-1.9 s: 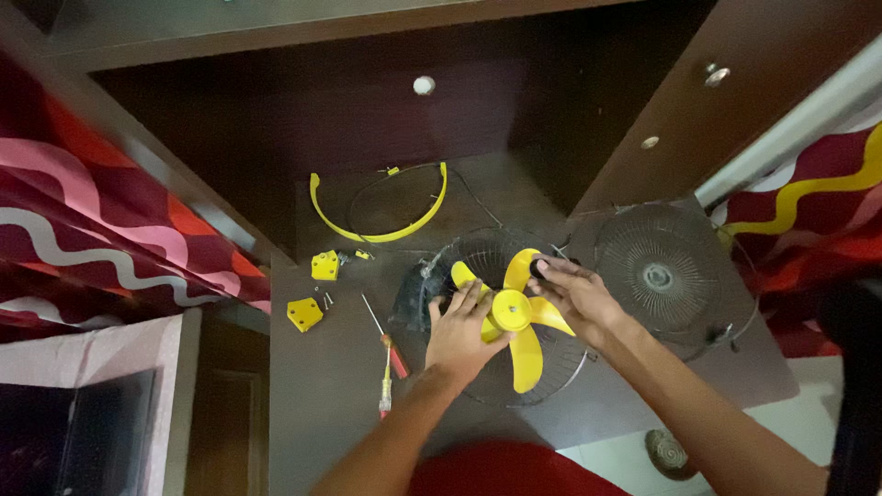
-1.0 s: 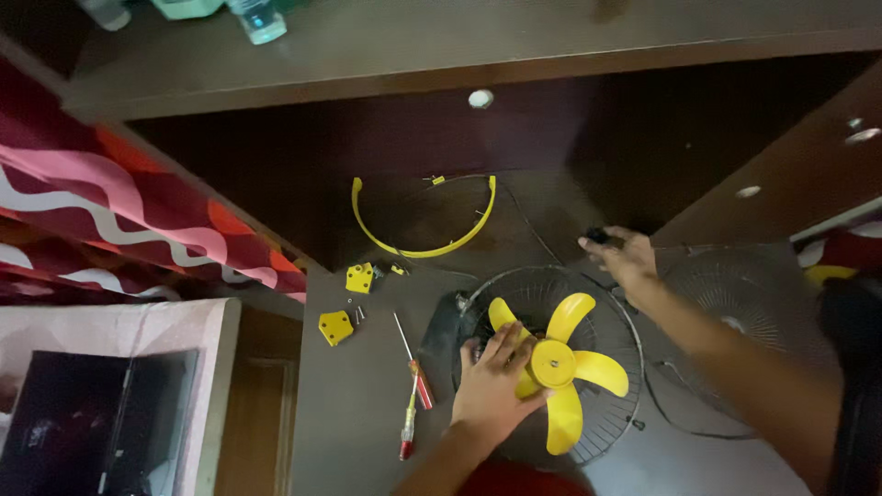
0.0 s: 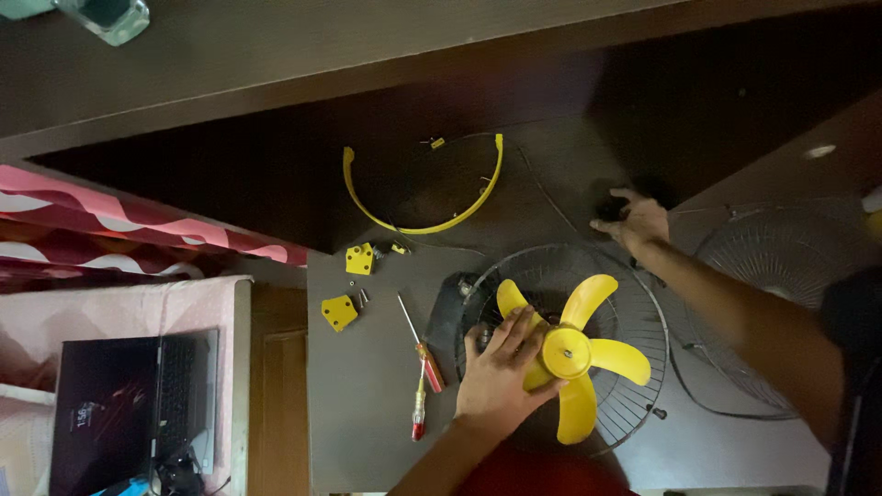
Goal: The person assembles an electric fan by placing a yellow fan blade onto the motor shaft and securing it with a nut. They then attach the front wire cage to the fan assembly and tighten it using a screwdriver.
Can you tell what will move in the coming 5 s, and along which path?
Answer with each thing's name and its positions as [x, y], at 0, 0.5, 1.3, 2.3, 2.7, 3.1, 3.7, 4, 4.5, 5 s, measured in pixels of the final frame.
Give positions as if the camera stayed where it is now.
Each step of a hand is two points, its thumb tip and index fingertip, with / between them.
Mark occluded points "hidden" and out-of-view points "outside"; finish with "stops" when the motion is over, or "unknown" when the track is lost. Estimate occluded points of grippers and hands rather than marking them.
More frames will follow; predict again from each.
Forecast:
black blade nut: [611, 209] [574, 220] stops
yellow fan blade: [566, 353] [563, 352] [558, 353] [552, 354] stops
left hand: [563, 385]/[543, 328] [560, 385]/[540, 327] [556, 387]/[533, 328] [545, 339]/[535, 331] [546, 353]/[538, 339] [544, 368]/[528, 344] [544, 368]/[523, 348] [542, 366]/[519, 350] [544, 367]/[525, 351] [542, 351]/[536, 342]
right hand: [591, 227]/[613, 193] [607, 211]/[606, 193] [607, 351]/[612, 331] [561, 356]/[555, 346] [559, 364]/[549, 356] [560, 365]/[554, 348] [557, 361]/[556, 354] [558, 362]/[558, 355] [557, 364]/[555, 355] [575, 342]/[553, 344]

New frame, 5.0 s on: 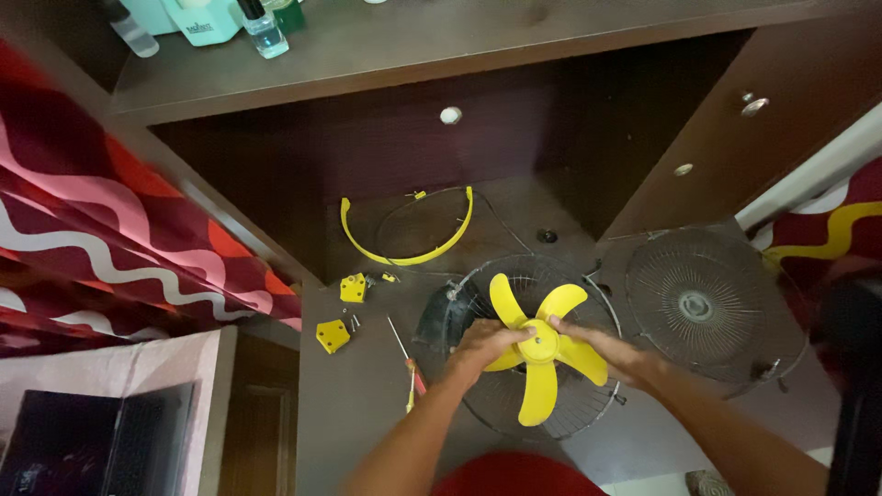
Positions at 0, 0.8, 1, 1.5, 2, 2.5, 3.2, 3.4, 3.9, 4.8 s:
left hand: [531, 331]/[525, 332] [533, 346]/[512, 344] [533, 349]/[509, 344] [536, 347]/[513, 346] [534, 345]/[510, 344] [535, 344]/[515, 343] [534, 345]/[517, 343] [533, 345]/[519, 341] [530, 341]/[518, 342] [526, 344]/[516, 346]
right hand: [557, 322]/[540, 336] [545, 345]/[545, 349] [544, 343]/[540, 347] [546, 345]/[546, 351] [546, 342]/[542, 345] [548, 343]/[544, 345] [547, 344]/[546, 349] [545, 343]/[558, 344] [545, 345]/[547, 352] [546, 339]/[544, 341]

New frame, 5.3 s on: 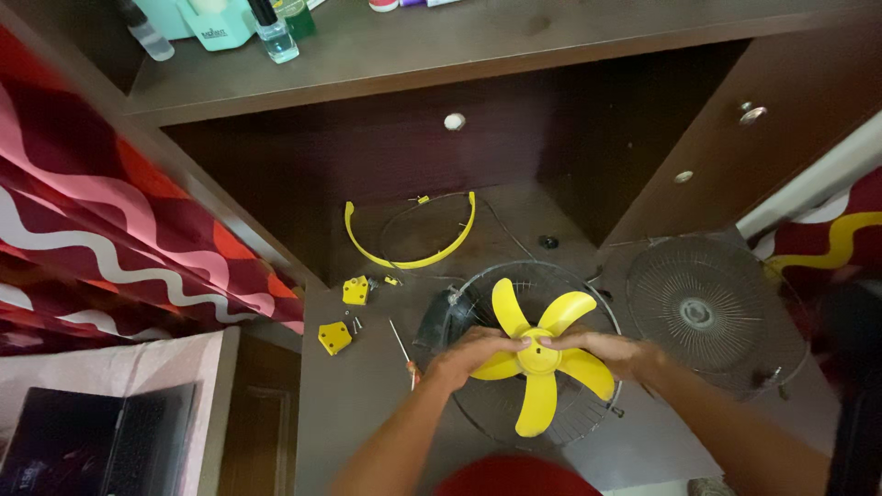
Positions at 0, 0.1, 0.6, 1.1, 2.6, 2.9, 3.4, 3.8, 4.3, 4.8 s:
yellow fan blade: [539, 351] [538, 352] [540, 354] [545, 352] [535, 195] [536, 194] [523, 194] [513, 203] [509, 218] [509, 218]
rear wire cage with motor: [535, 354] [535, 354] [535, 354] [535, 354] [535, 354] [518, 340] [525, 336] [527, 336] [520, 340] [524, 345]
left hand: [526, 346]/[518, 351] [527, 345]/[519, 348] [528, 348]/[516, 351] [522, 341]/[526, 340] [475, 401]/[460, 373] [481, 396]/[465, 371] [481, 397]/[468, 376] [480, 397]/[465, 377] [476, 395]/[460, 370] [469, 398]/[453, 373]
right hand: [547, 343]/[545, 352] [545, 342]/[538, 352] [551, 339]/[547, 347] [558, 340]/[570, 337] [549, 182]/[540, 194] [551, 184]/[557, 196] [542, 209]/[541, 203] [525, 211]/[529, 213] [563, 241]/[579, 239] [594, 306]/[584, 296]

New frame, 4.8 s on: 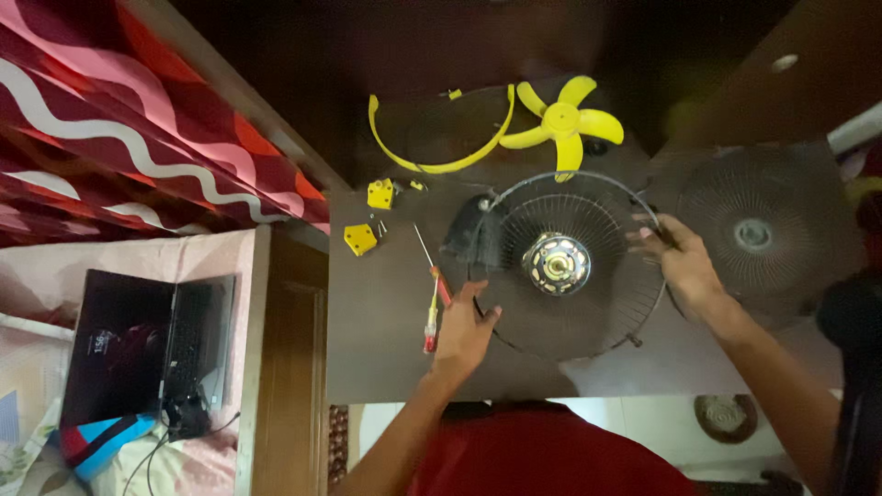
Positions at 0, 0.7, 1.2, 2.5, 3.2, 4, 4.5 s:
rear wire cage with motor: [560, 265] [570, 277] [581, 278] [581, 285] [587, 284] stops
yellow tester screwdriver with red cap: [431, 320] [426, 306] [423, 298] [534, 277] hidden hidden hidden
left hand: [496, 312]/[481, 286] [451, 301]/[441, 279] [443, 316]/[440, 287] [533, 272]/[525, 272] [579, 279]/[566, 270] [568, 298]/[599, 253] [581, 290]/[584, 282]
right hand: [644, 230]/[634, 219] [661, 302]/[655, 292] [614, 364]/[631, 351] [562, 303]/[625, 264] [563, 299]/[612, 251] [571, 310]/[613, 251] [574, 310]/[612, 252]

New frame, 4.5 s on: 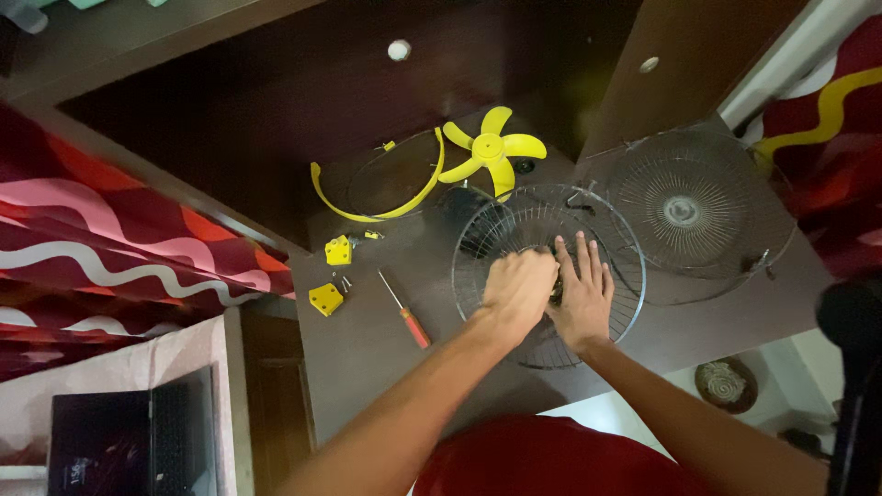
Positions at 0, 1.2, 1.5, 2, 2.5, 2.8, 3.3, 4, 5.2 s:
rear wire cage with motor: [547, 276] [549, 274] [550, 273] [551, 277] [544, 285] [544, 291] [539, 295] [535, 290] [538, 299]
left hand: [540, 281]/[540, 273] [553, 263]/[556, 255] [558, 257]/[556, 257] [541, 270]/[542, 265] [528, 276]/[517, 260] [511, 274]/[511, 267] [509, 289]/[518, 267] [518, 274]/[504, 282] [522, 267]/[527, 269]
right hand: [543, 302]/[560, 240] [530, 294]/[575, 242] [530, 296]/[582, 243] [538, 301]/[582, 245] [538, 320]/[547, 237] [555, 321]/[529, 241] [517, 336]/[563, 260] [508, 329]/[564, 262] [521, 325]/[535, 266]

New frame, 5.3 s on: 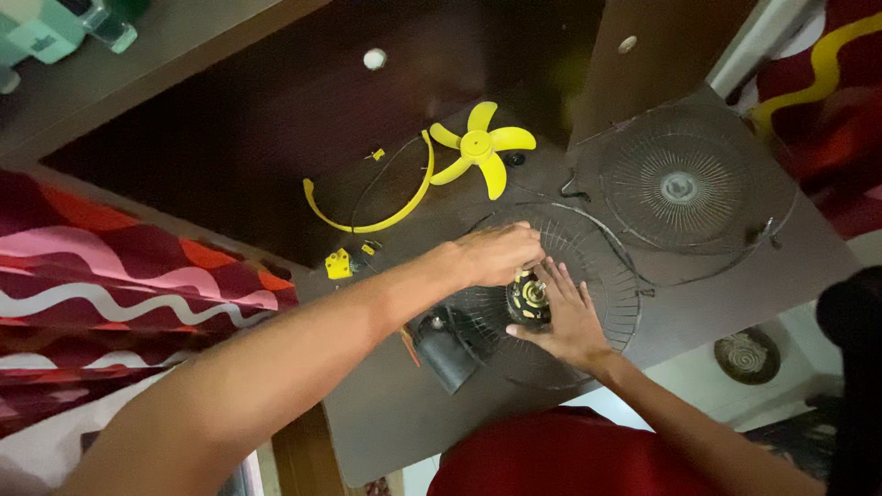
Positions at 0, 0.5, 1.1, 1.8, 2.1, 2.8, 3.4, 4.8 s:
left hand: [520, 271]/[520, 268] [516, 271]/[525, 267] [519, 274]/[516, 262] [510, 282]/[512, 273] [517, 285]/[504, 274] [504, 295]/[536, 277] [520, 286]/[508, 283] [490, 299]/[515, 279]
right hand: [510, 336]/[540, 263] [511, 349]/[545, 264] [508, 348]/[543, 263] [510, 349]/[543, 265] stops

